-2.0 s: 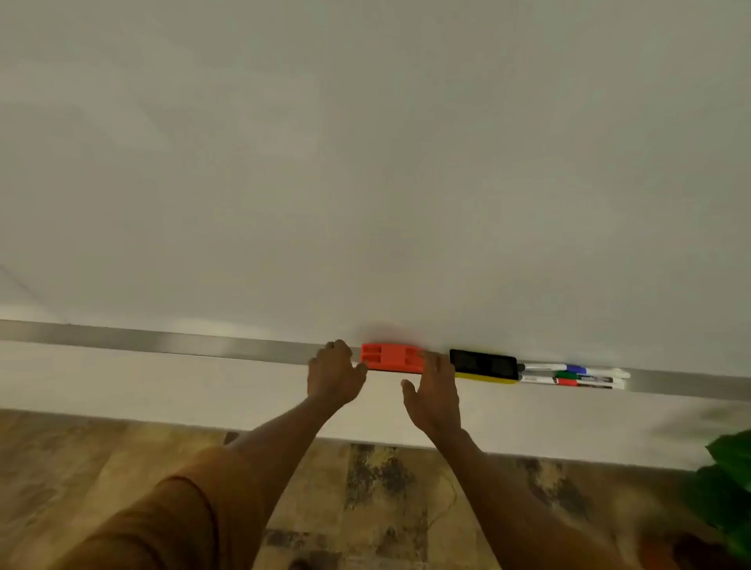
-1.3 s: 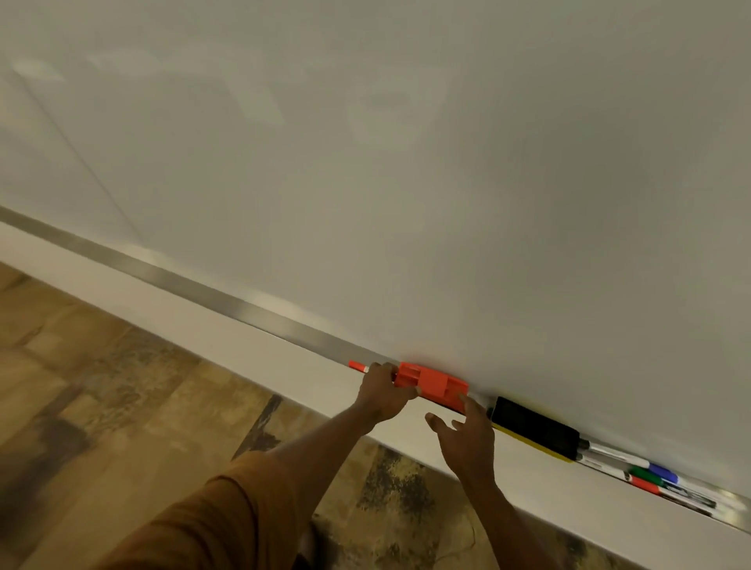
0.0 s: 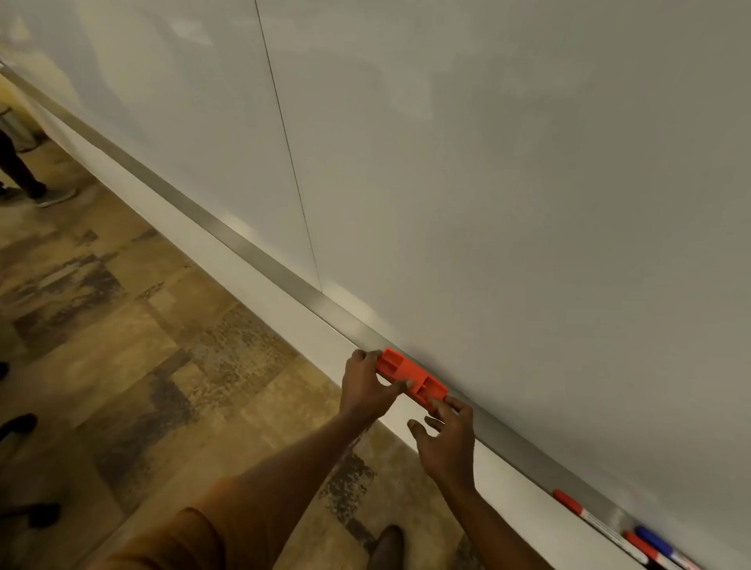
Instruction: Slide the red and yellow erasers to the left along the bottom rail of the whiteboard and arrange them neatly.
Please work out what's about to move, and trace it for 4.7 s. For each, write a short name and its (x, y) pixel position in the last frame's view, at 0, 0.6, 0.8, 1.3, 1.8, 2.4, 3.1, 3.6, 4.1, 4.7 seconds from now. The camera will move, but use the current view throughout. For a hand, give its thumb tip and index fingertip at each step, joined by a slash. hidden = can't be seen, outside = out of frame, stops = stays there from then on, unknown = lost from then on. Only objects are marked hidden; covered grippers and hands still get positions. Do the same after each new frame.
red eraser: (412, 378) (392, 356) stops
yellow eraser with black felt: outside outside outside outside outside outside outside outside (542, 466) (465, 409)
left hand: (414, 379)/(382, 351) (395, 361)/(368, 331) (391, 364)/(366, 334) (476, 432)/(472, 426) outside outside outside outside (549, 481)/(513, 428) (455, 416)/(444, 397)
right hand: (409, 423)/(428, 396) (388, 389)/(398, 360) (398, 398)/(402, 362) (533, 478)/(542, 455) outside outside outside outside (593, 523)/(616, 500) (486, 444)/(506, 431)

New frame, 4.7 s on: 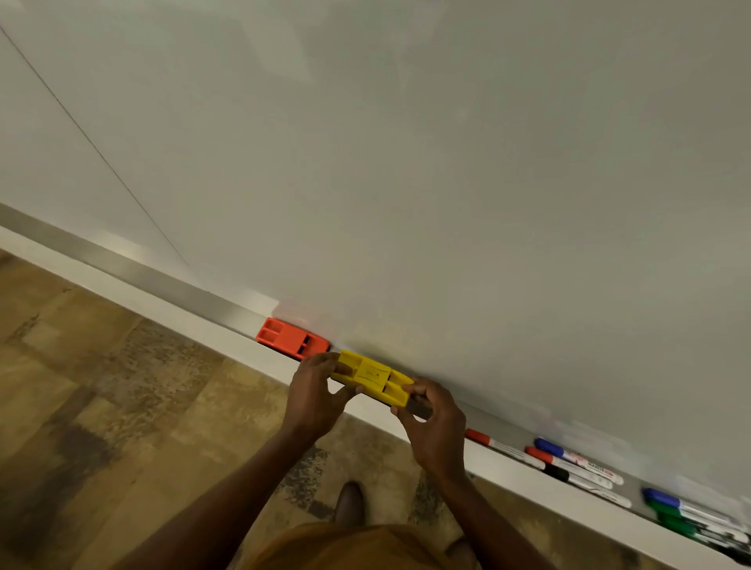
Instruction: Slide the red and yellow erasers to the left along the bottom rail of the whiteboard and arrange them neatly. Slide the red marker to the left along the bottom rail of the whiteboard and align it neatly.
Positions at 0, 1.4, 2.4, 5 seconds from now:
yellow eraser with black felt: (373, 378) (357, 371) stops
red-capped marker: (503, 448) (503, 448) (528, 459) hidden
left hand: (361, 390)/(348, 373) (394, 420)/(388, 415) (505, 467)/(509, 451) unknown
right hand: (394, 409)/(410, 391) (472, 436)/(467, 420) (606, 488)/(621, 486) unknown

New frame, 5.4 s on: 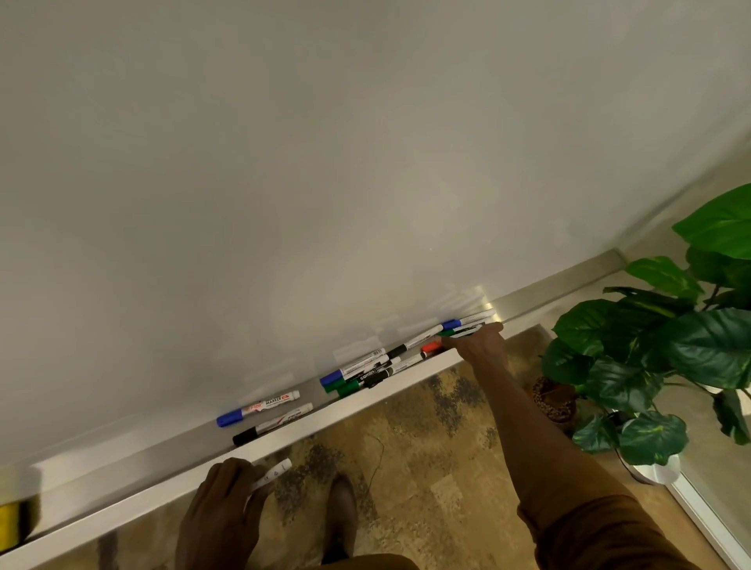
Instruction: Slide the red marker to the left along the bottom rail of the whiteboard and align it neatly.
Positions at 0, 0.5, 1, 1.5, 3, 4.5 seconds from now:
red-capped marker: hidden hidden (156, 469) (133, 492) (89, 507) (109, 498)
red-capped marker: hidden (486, 391) (396, 414) (226, 461) (155, 464) (92, 474)
red-capped marker: hidden (461, 345) (357, 365) (166, 446) (108, 488) (109, 486)

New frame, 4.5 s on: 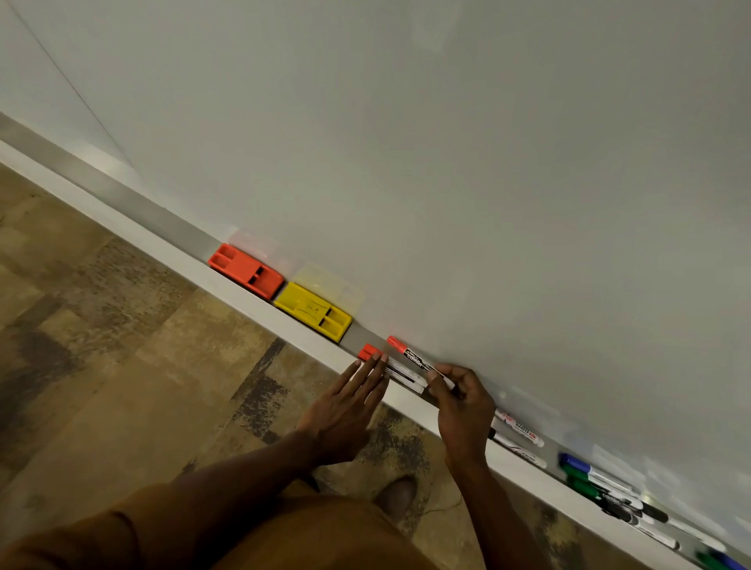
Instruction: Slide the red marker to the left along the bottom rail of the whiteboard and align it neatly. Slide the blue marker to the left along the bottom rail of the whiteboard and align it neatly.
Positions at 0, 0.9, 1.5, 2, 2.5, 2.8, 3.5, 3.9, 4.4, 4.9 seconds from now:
red-capped marker: (420, 361) (403, 357) stops
blue-capped marker: (514, 425) (514, 425) (514, 425) (519, 424) (546, 457) (569, 466) (556, 472) (566, 493) (542, 475) (530, 486)
blue-capped marker with black label: (730, 562) (730, 562) (730, 562) (730, 562) (730, 562) (730, 562) (725, 567) (727, 565) outside (677, 542)
left hand: (378, 430)/(380, 370) (369, 437)/(381, 373) (400, 432)/(399, 388) (470, 446)/(471, 433) (493, 432)/(511, 421) (518, 451)/(526, 438) (519, 469)/(508, 447) (543, 485)/(510, 460) (517, 467)/(496, 445) (486, 476)/(497, 461)
right hand: (432, 376)/(435, 369) (419, 393)/(418, 374) (482, 435)/(483, 419) (545, 455)/(538, 439) (566, 484)/(560, 462) (670, 536)/(674, 518) outside outside outside outside

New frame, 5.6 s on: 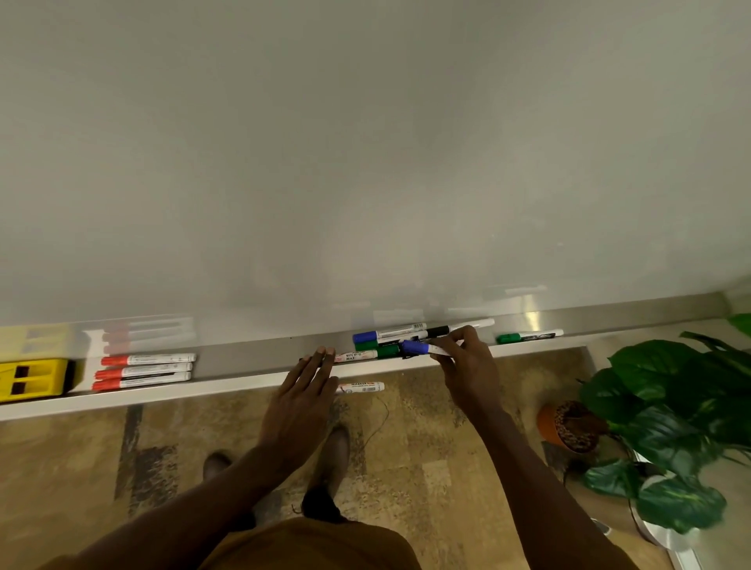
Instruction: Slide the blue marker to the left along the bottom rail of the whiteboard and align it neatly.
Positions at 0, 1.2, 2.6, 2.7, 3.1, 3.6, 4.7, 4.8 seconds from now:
blue-capped marker: (352, 388) (345, 396) (252, 418) (243, 422) (211, 438) (200, 437) (205, 437) (201, 429)
blue-capped marker with black label: (431, 349) (383, 356) (275, 384) (259, 384) (225, 396) (233, 357) (233, 364) (234, 364)
blue-capped marker: (388, 334) (380, 335) (274, 350) (259, 349) (232, 371) (253, 369) stops
black-capped marker: (349, 357) (377, 354) stops
left hand: (318, 409)/(325, 384) (320, 411)/(319, 393) (228, 440)/(225, 425) (219, 443)/(218, 430) (186, 458)/(191, 447) (168, 452)/(180, 445) (180, 457)/(184, 447) (179, 446)/(181, 437)
right hand: (438, 359)/(436, 342) (400, 346)/(390, 331) (296, 358)/(284, 341) (276, 358)/(270, 343) (244, 381)/(233, 365) (225, 372)/(250, 350) (266, 371)/(259, 356) (267, 371)/(258, 354)

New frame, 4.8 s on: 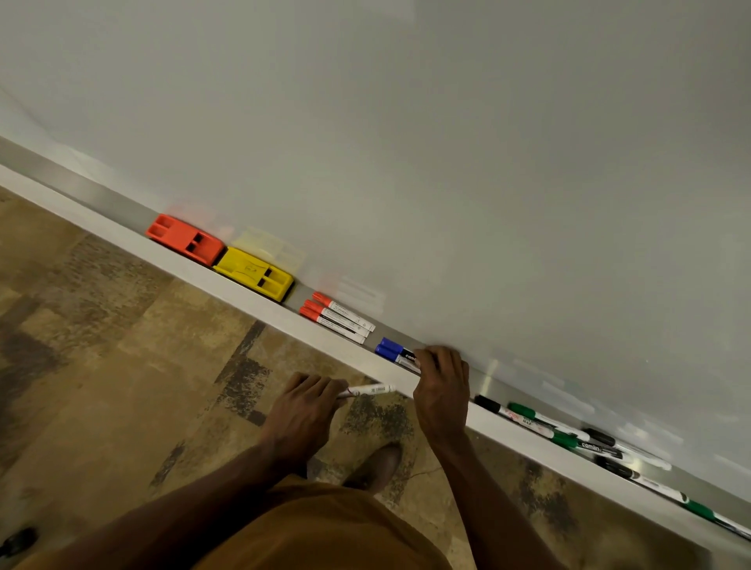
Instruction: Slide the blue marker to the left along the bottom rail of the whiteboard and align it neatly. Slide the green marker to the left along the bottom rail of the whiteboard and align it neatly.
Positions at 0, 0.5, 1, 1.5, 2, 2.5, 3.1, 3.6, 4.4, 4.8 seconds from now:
blue-capped marker: (360, 390) (428, 351) (430, 353) (429, 353) (422, 350) stops
blue-capped marker with black label: (408, 355) (429, 362) stops
green-capped marker: (548, 421) (548, 421) (548, 421) (548, 421) (563, 422) (567, 417) (606, 424) (635, 495) (659, 502) (657, 478)
green-capped marker: (588, 447) (588, 447) (588, 447) (576, 442) (565, 437) (560, 427) (601, 441) (623, 527) (632, 525) (726, 518)
left hand: (348, 396)/(343, 387) (397, 347)/(406, 342) (394, 355)/(405, 346) (390, 364)/(402, 351) (478, 426)/(493, 412) (477, 418)/(491, 409) (476, 421)/(492, 413) (545, 427)/(543, 422) (662, 513)/(661, 506) (644, 477)/(631, 475)
right hand: (419, 373)/(422, 356) (486, 415)/(486, 403) (521, 439)/(523, 428) (576, 447)/(569, 420) (597, 447)/(582, 424) (580, 437)/(579, 420) (622, 457)/(629, 438) (634, 536)/(648, 521) (638, 533)/(646, 516) (750, 538)/(750, 518)

